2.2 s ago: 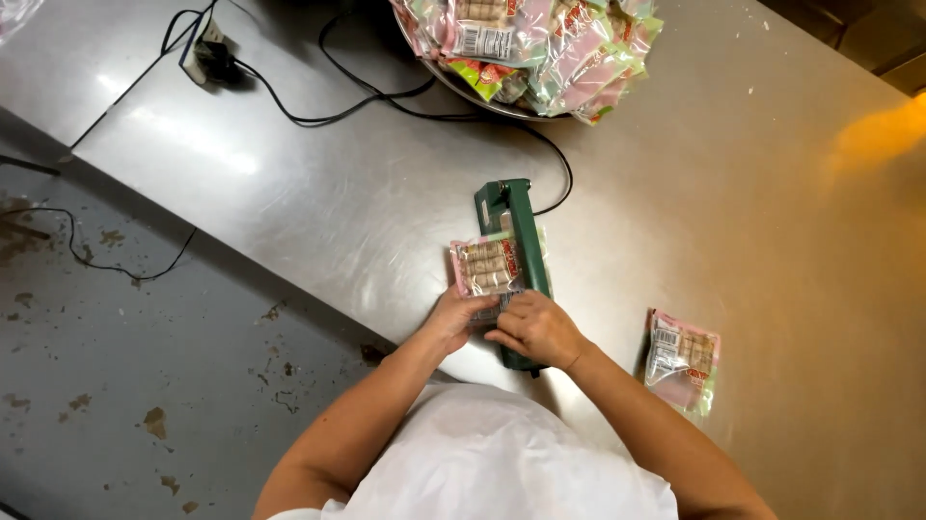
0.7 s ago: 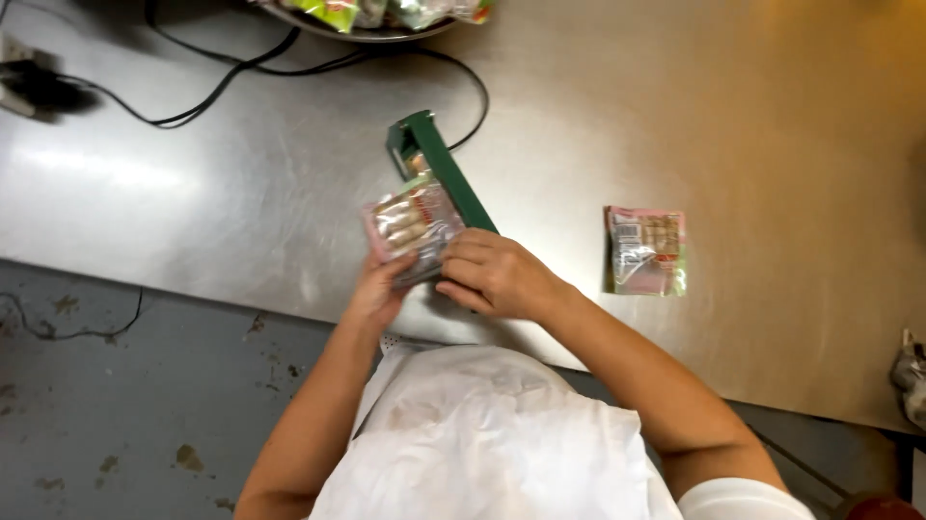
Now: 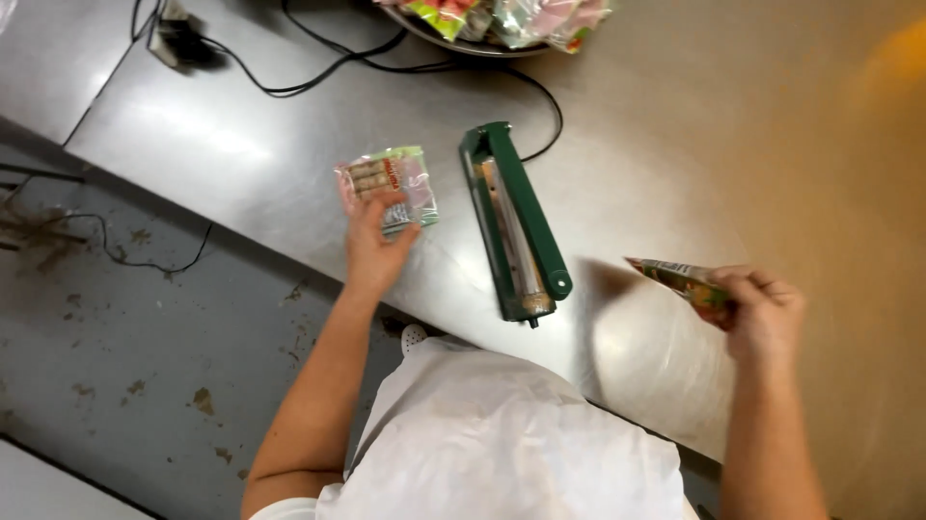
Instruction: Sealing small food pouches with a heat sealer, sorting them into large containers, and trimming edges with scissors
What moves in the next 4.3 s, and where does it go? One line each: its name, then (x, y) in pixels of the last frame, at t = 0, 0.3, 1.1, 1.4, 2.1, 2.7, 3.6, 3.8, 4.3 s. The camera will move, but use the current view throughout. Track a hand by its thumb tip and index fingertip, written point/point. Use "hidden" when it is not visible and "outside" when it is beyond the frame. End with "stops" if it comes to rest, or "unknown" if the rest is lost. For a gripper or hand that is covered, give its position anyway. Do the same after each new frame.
pink and green food pouch: (686, 285) (518, 235) (479, 237) (472, 242) (478, 231) (496, 229) (479, 228) stops
green heat sealer: (517, 224) (517, 224) (509, 215) (507, 215) (509, 208) (533, 218) (508, 206) stops
left hand: (418, 227)/(407, 200) (401, 230)/(464, 249) (503, 237)/(496, 232) (493, 251)/(487, 240) (499, 232)/(489, 225) (499, 246)/(487, 229) (494, 241)/(484, 223) stops
right hand: (719, 276)/(718, 279) (581, 283)/(584, 276) (491, 273)/(479, 272) (477, 280)/(488, 282) (483, 278)/(497, 282) (532, 186)/(535, 194) (475, 295)/(504, 288) (474, 292)/(501, 287) (475, 282)/(503, 283)

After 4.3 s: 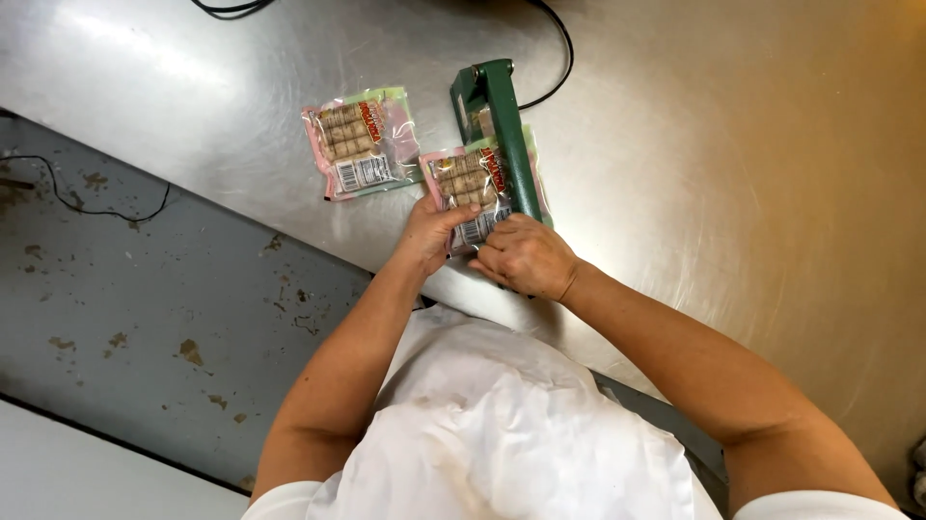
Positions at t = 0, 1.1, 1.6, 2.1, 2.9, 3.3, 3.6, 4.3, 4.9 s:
pink and green food pouch: (362, 143) (362, 143) outside hidden hidden hidden hidden hidden hidden
pink and green food pouch: (475, 191) (351, 155) outside hidden hidden hidden hidden hidden hidden
green heat sealer: (511, 170) (516, 189) (516, 189) (502, 180) (515, 193) (515, 193) hidden hidden hidden
left hand: (485, 208)/(472, 188) (341, 158)/(318, 154) (334, 7)/outside outside unknown
right hand: (467, 262)/(498, 263) (409, 232)/(414, 222) (388, 54)/(413, 11) (517, 210)/(507, 194) outside/(710, 505) outside outside outside outside

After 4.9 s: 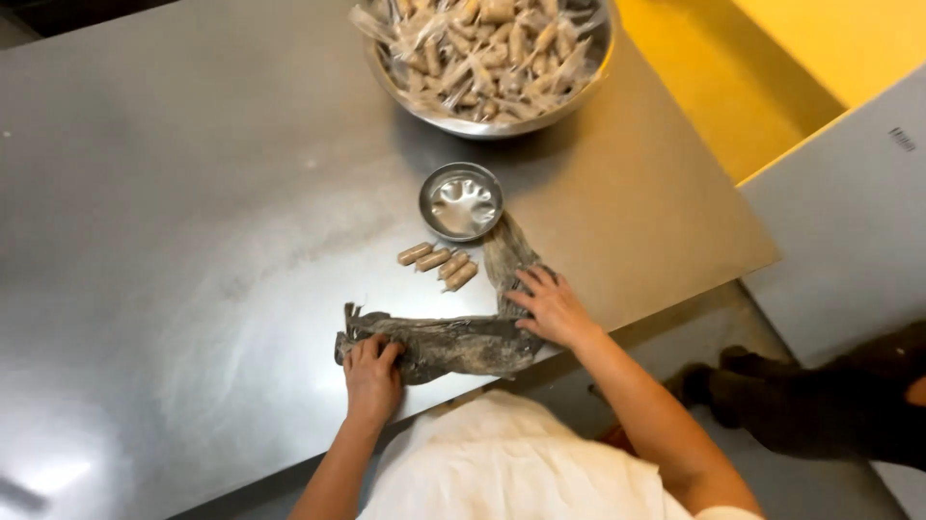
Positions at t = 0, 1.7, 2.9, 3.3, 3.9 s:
dirty gray rag: (463, 341) (490, 356) stops
left hand: (393, 379)/(398, 364) (647, 244)/(635, 208) (671, 178)/(649, 161) (643, 10)/outside outside

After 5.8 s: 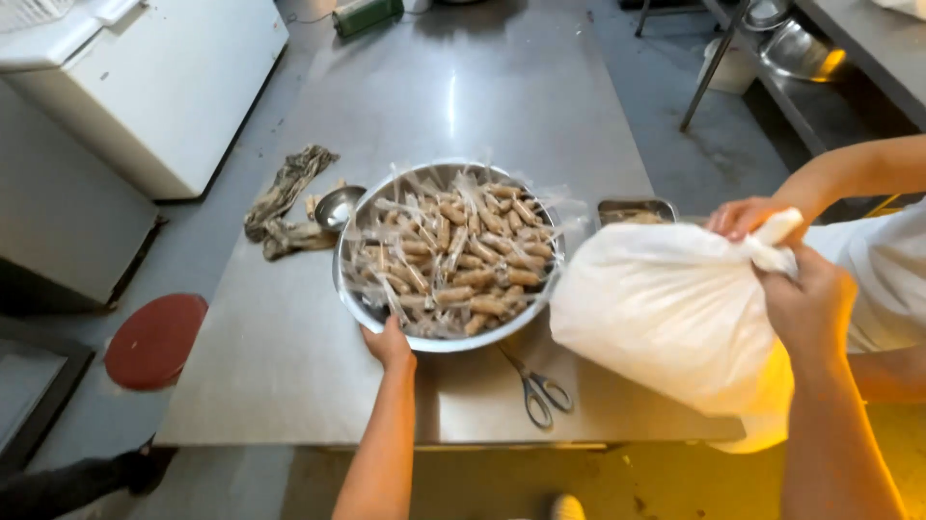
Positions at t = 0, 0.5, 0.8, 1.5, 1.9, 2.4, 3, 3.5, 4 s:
large steel bowl of wrapped rolls: (450, 256) (446, 249) (429, 238) stops
white plastic bag: (673, 318) (420, 423) (119, 387) (196, 331) (218, 321) (221, 330) (222, 318) (140, 316) (156, 326)
small steel bowl: (339, 208) (339, 208) (339, 208) (339, 208) (336, 232) (343, 245) (317, 241) stops
left hand: (396, 317)/(372, 304) (400, 301)/(391, 298) (203, 283)/(213, 290) (321, 267)/(327, 267) (340, 255)/(344, 260) (354, 269)/(363, 275) (212, 353)/(218, 339) (139, 353)/(120, 357) (165, 365)/(179, 358)
right hand: (764, 263)/(771, 266) (572, 421)/(575, 431) (344, 341)/(349, 334) (231, 408)/(250, 385) (253, 406)/(271, 376) (266, 399)/(267, 391) (376, 385)/(393, 376) (234, 394)/(262, 365) (343, 370)/(351, 353)

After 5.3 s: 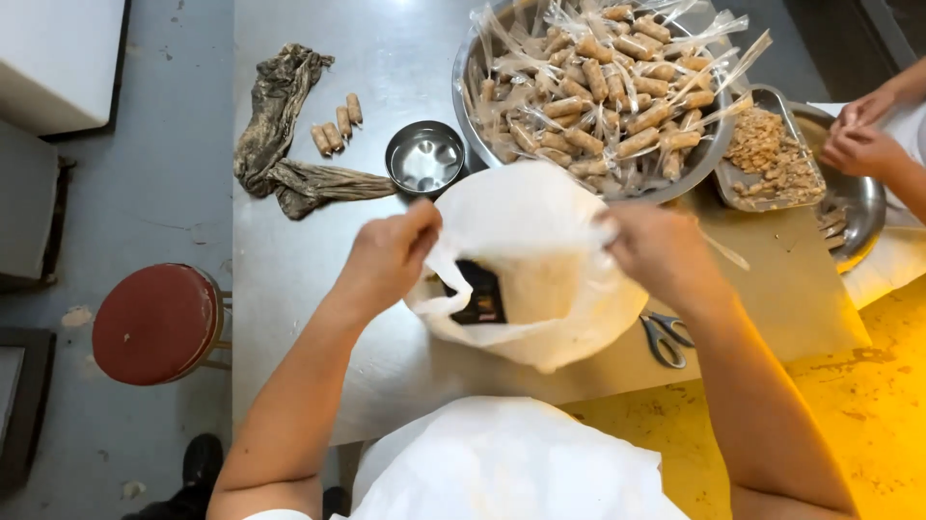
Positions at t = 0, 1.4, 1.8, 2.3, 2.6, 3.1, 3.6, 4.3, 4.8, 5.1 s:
white plastic bag: (527, 266) (509, 278) (522, 281) (572, 270) (511, 276) (541, 286) (521, 261) (527, 276) (548, 286) (559, 287)
left hand: (423, 232)/(428, 231) (392, 237)/(393, 237) (473, 323)/(402, 230) (478, 292)/(487, 290) (375, 253)/(387, 231) (467, 325)/(456, 326) (360, 231)/(374, 199) (479, 328)/(491, 298) (489, 378)/(482, 333) (495, 227)/(504, 221)
right hand: (627, 231)/(608, 215) (515, 322)/(498, 307) (565, 347)/(545, 281) (644, 248)/(725, 198) (609, 275)/(609, 229) (652, 216)/(641, 205) (676, 178)/(647, 182) (648, 300)/(627, 279) (676, 330)/(659, 303) (605, 359)/(599, 342)

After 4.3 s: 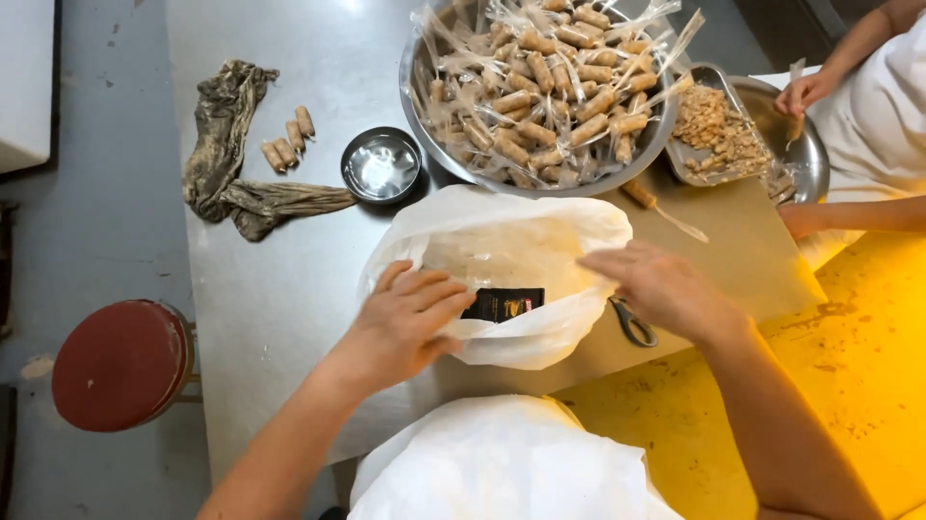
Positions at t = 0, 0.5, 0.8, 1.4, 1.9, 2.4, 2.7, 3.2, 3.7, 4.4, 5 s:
white plastic bag: (496, 277) (517, 285) (530, 285) (521, 284) (508, 265) (518, 281) (537, 269) stops
blue-handled scissors: (631, 321) (631, 321) (631, 321) (631, 321) (631, 321) (631, 321) (707, 315) (843, 321) (869, 287) (829, 281) (852, 296)
plastic-wrapped food roll: (639, 194) (639, 194) (639, 194) (639, 194) (639, 194) (639, 194) (642, 201) (646, 211) (676, 114) (588, 108) (607, 41)
left hand: (451, 335)/(460, 304) (463, 386)/(454, 341) (459, 231)/(468, 224) (462, 217)/(503, 190) (462, 288)/(477, 274) (440, 340)/(449, 297) (689, 190)/(695, 196) (637, 202)/(636, 206) (648, 145)/(650, 135) (585, 127)/(573, 106) (615, 61)/(611, 51)
right hand: (617, 289)/(594, 271) (646, 315)/(627, 291) (581, 351)/(573, 335) (494, 313)/(479, 271) (534, 298)/(521, 258) (664, 287)/(661, 288) (634, 347)/(636, 326) (698, 398)/(689, 386) (710, 387)/(699, 374) (690, 379)/(677, 369) (691, 381)/(679, 366)

